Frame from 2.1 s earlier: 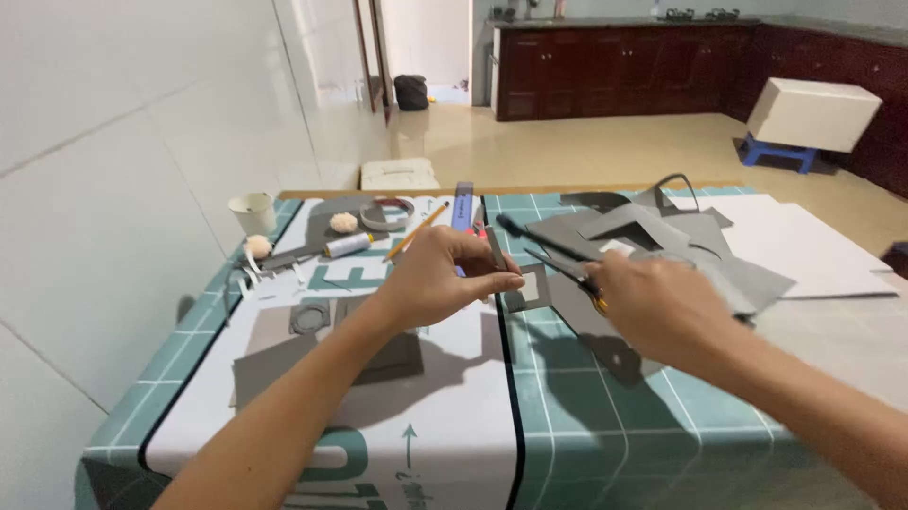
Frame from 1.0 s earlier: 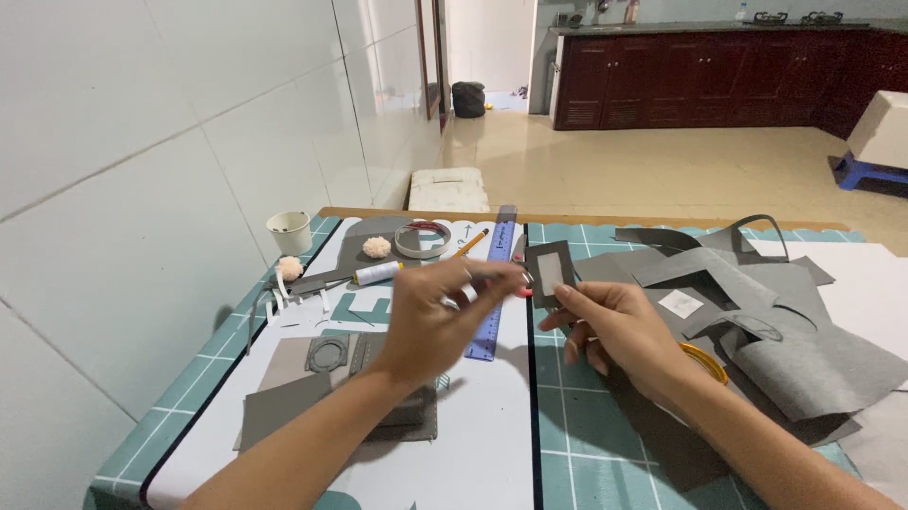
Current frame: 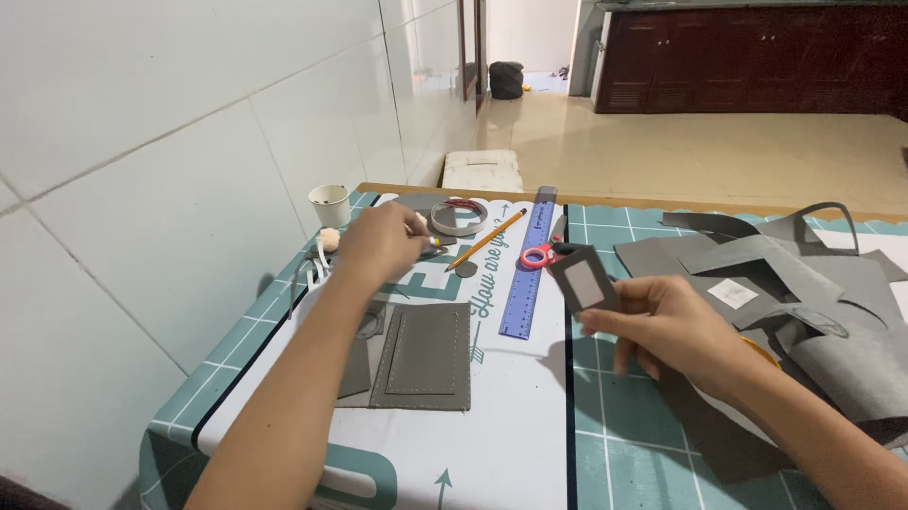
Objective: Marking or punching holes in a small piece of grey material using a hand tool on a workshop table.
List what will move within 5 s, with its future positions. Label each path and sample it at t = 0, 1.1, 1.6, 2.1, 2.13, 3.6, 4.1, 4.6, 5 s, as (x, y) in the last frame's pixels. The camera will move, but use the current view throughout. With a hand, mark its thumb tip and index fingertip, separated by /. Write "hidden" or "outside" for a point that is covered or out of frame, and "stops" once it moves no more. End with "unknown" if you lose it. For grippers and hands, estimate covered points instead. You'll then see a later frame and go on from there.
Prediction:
small grey rectangular frame piece: (585, 283) (561, 315) (549, 383) (544, 392) (544, 392) (547, 397) (588, 340) (566, 301) (567, 305)
left hand: (423, 242)/(426, 236) (408, 268)/(419, 263) (388, 250)/(402, 262) (399, 292)/(401, 295) (397, 291)/(400, 296) (521, 413)/(515, 365) (572, 343)/(553, 329) (573, 287)/(570, 297) (576, 291)/(589, 284)
right hand: (585, 316)/(578, 316) (586, 322)/(566, 363) (568, 403)/(613, 421) (569, 338)/(563, 346) (569, 337)/(564, 347) (612, 310)/(587, 312) (599, 311)/(600, 336) (610, 298)/(607, 325) (601, 305)/(597, 329)

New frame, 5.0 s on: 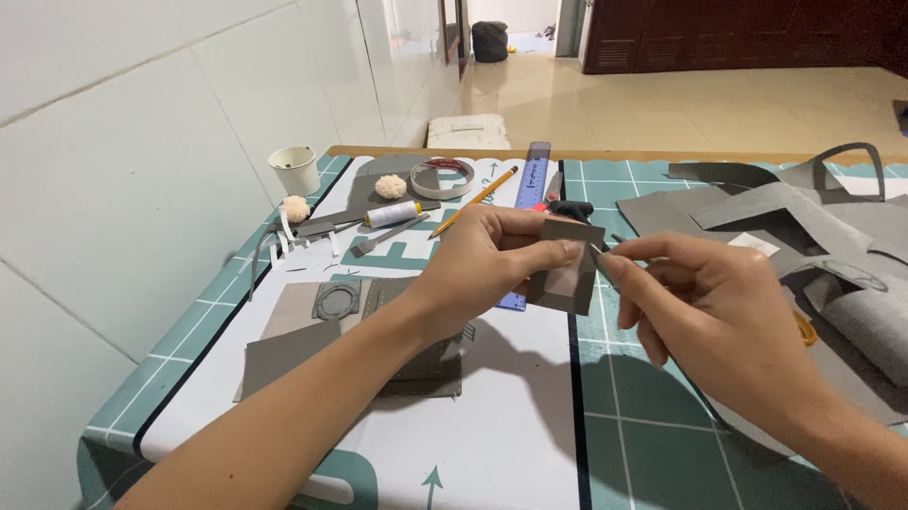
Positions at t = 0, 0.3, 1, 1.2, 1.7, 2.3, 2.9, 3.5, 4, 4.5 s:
small grey rectangular frame piece: (566, 266) (561, 268) (557, 272) (557, 272) (544, 267) (544, 255) (542, 256) (546, 257) (556, 254) (582, 282)
left hand: (578, 247)/(593, 239) (583, 239)/(585, 253) (582, 246)/(583, 238) (585, 246)/(585, 241) (580, 255)/(585, 251) (585, 247)/(592, 237) (585, 246)/(588, 239) (595, 247)/(601, 243) (594, 250)/(607, 250) (598, 266)/(606, 258)
right hand: (609, 263)/(604, 291) (612, 260)/(604, 280) (610, 256)/(601, 287) (609, 258)/(597, 290) (605, 267)/(601, 281) (607, 254)/(603, 280) (607, 254)/(600, 281) (613, 240)/(599, 273) (610, 252)/(616, 300) (617, 250)/(606, 272)

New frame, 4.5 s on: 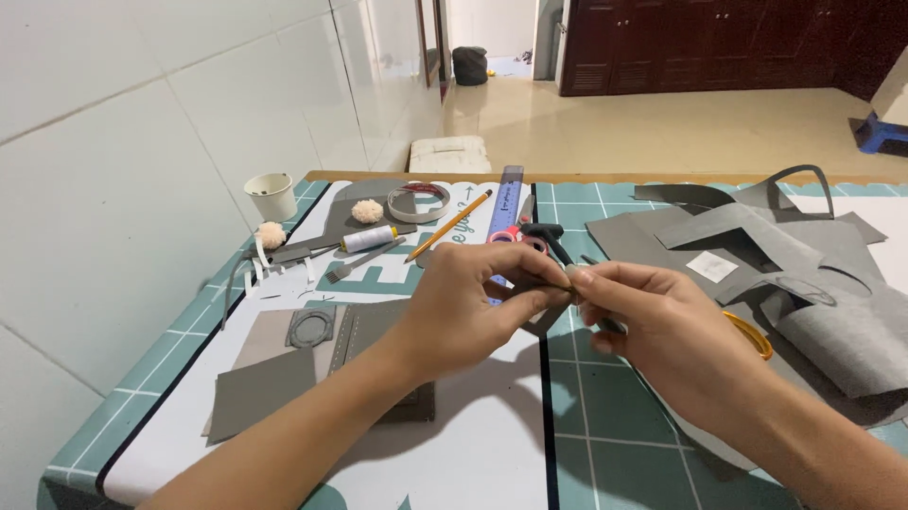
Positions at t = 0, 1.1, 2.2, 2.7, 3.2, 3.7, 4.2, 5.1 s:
small grey rectangular frame piece: (546, 307) (526, 311) (527, 314) (532, 304) (513, 282) (534, 298) (556, 316) (533, 311)
thin sewing needle with thread: hidden (557, 281) (556, 283) (559, 293) (569, 278) (573, 295) hidden hidden
left hand: (558, 292)/(565, 285) (541, 275)/(541, 272) (544, 285)/(544, 277) (544, 289)/(549, 297) (544, 282)/(551, 272) (557, 311)/(561, 307) (569, 308)/(570, 305) (552, 285)/(551, 278)
right hand: (578, 275)/(569, 296) (567, 292)/(564, 324) (568, 293)/(568, 325) (567, 298)/(573, 326) (598, 250)/(573, 283) (576, 280)/(577, 298) (614, 245)/(610, 272) (629, 241)/(622, 250)

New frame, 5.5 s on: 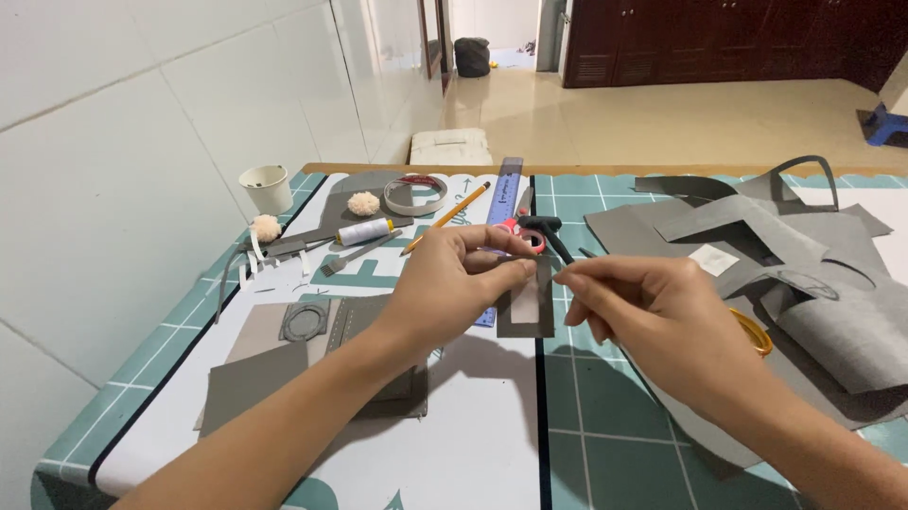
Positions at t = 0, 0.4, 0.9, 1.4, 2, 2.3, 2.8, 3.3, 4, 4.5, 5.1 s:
small grey rectangular frame piece: (526, 299) (527, 304) (524, 305) (531, 304) (516, 276) (531, 284) (515, 280) (550, 303) (530, 298) (537, 304) (539, 306)
thin sewing needle with thread: (552, 271) (554, 274) (551, 274) (560, 288) (558, 272) (560, 270) (574, 271) (587, 273) (561, 268) (555, 276) (555, 277)
left hand: (530, 266)/(534, 263) (535, 269)/(537, 266) (534, 272)/(539, 268) (537, 283)/(547, 278) (539, 271)/(545, 262) (534, 272)/(546, 265) (543, 276)/(557, 264) (550, 291)/(570, 287) (533, 269)/(538, 255) (540, 275)/(545, 266) (542, 274)/(547, 265)
right hand: (574, 280)/(551, 298) (565, 283)/(566, 337) (569, 290)/(552, 318) (567, 295)/(571, 328) (558, 284)/(561, 313) (564, 275)/(575, 306) (585, 260)/(562, 255) (599, 254)/(603, 274) (574, 272)/(579, 302) (569, 276)/(577, 312) (566, 277)/(579, 319)

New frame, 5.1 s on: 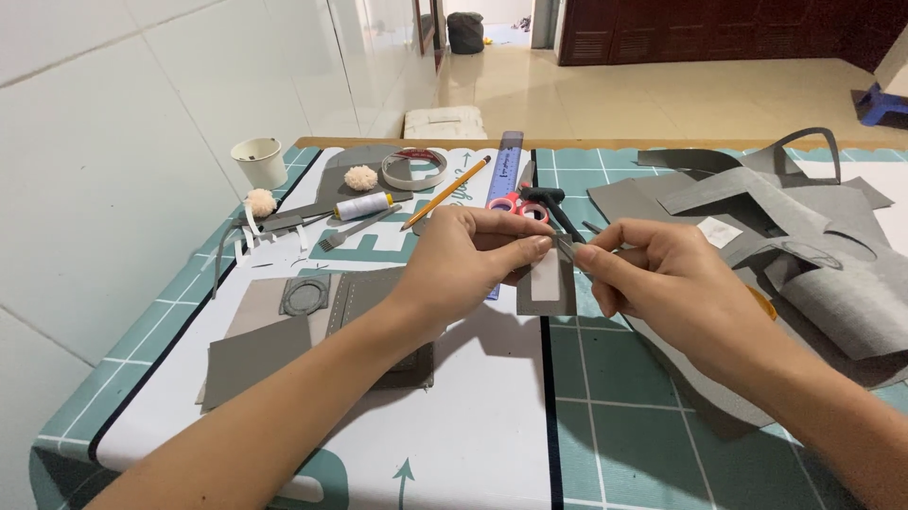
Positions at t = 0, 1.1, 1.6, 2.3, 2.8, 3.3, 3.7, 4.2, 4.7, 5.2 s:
small grey rectangular frame piece: (546, 276) (546, 252) (561, 285) (543, 267) (562, 283) (559, 282) (554, 283) (554, 287) (543, 270) (542, 267)
thin sewing needle with thread: (563, 246) (571, 238) (589, 245) hidden hidden hidden (580, 234) (577, 231) (574, 228) (559, 232)
left hand: (550, 244)/(554, 235) (557, 250)/(565, 242) (569, 268)/(576, 263) (540, 231)/(549, 222) (556, 248)/(567, 245) (555, 248)/(565, 244) (552, 247)/(562, 245) (552, 252)/(560, 247) (541, 237)/(544, 235) (539, 232)/(547, 234)
right hand: (575, 246)/(587, 289) (581, 227)/(567, 239) (598, 224)/(591, 236) (600, 216)/(621, 226) (587, 229)/(616, 239) (589, 217)/(622, 228) (589, 233)/(580, 230) (573, 249)/(562, 232) (591, 232)/(586, 238) (581, 243)/(581, 252)

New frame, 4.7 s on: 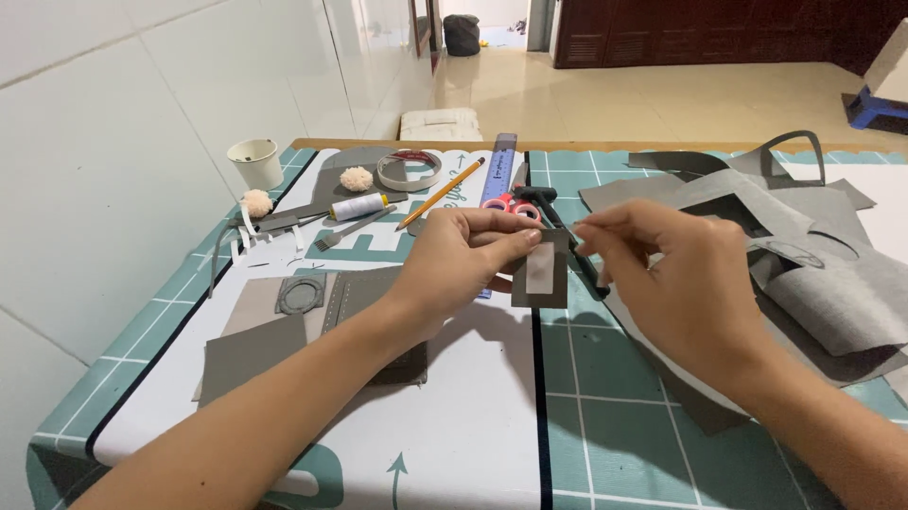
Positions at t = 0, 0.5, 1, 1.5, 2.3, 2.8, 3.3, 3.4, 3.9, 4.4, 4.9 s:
small grey rectangular frame piece: (541, 269) (539, 266) (539, 268) (541, 270) (537, 273) (539, 273) (540, 262) (544, 262) (544, 272) (560, 288) (527, 266)
thin sewing needle with thread: (570, 228) (556, 232) (556, 237) (558, 240) (559, 246) (561, 240) (564, 234) (564, 232) (563, 241) hidden hidden
left hand: (538, 237)/(542, 235) (537, 232)/(545, 234) (538, 235)/(541, 235) (538, 237)/(542, 236) (541, 246)/(541, 240) (550, 250)/(555, 248) (550, 246)/(556, 237) (555, 245)/(558, 238) (554, 255)/(560, 248) (570, 274)/(575, 272) (537, 233)/(544, 228)
right hand: (587, 232)/(582, 237) (577, 243)/(578, 252) (577, 246)/(572, 247) (577, 250)/(564, 251) (574, 254)/(563, 255) (561, 245)/(558, 282) (564, 237)/(556, 245) (575, 232)/(568, 233) (568, 239)/(552, 253) (600, 225)/(595, 254) (589, 247)/(568, 241)

